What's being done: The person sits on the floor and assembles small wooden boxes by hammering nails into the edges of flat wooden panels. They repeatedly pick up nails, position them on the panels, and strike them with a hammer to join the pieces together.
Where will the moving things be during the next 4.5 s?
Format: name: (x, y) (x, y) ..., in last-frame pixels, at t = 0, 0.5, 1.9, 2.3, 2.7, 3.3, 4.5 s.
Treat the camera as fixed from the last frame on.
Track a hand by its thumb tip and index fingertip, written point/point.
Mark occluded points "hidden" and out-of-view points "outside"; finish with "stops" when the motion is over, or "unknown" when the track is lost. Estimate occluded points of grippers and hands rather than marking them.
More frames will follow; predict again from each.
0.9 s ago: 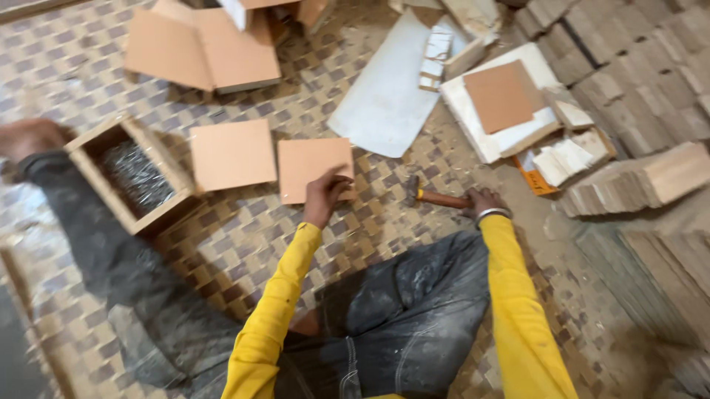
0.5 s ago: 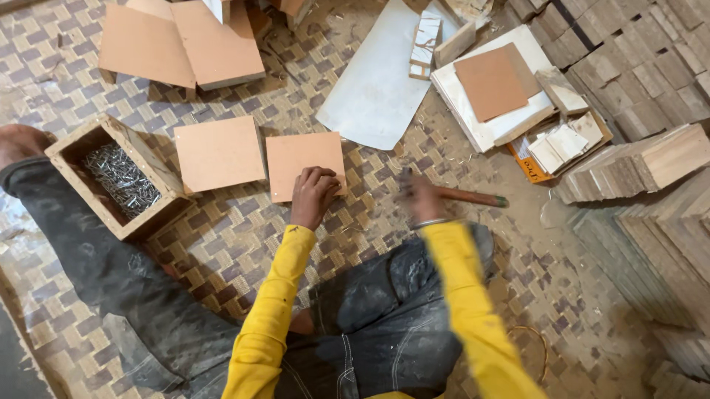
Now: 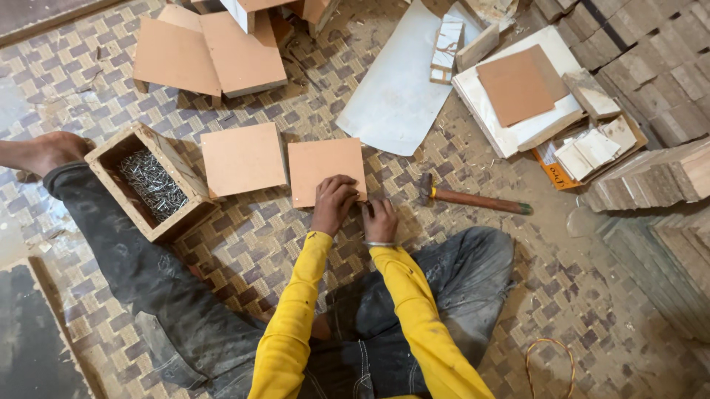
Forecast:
hammer with wooden handle: (474, 199) (474, 199) (473, 199) (433, 190) (418, 196) (418, 197) (422, 191)
left hand: (356, 196)/(354, 193) (359, 193)/(360, 185) (358, 192)/(361, 186) (359, 193)/(359, 188) (359, 192)/(358, 186) (362, 192)/(359, 187) (361, 201)/(357, 169)
right hand: (364, 205)/(371, 199) (368, 203)/(375, 194) (464, 192)/(465, 187) (426, 187)/(430, 189) (410, 193)/(419, 192) (411, 196)/(418, 193) (420, 188)/(421, 187)

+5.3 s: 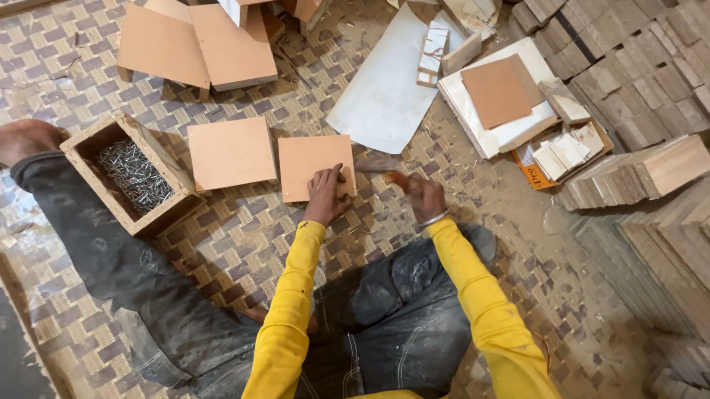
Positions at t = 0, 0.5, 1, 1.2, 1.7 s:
right hand: (412, 182)/(408, 188) (412, 177)/(399, 188) (401, 180)/(400, 181) stops

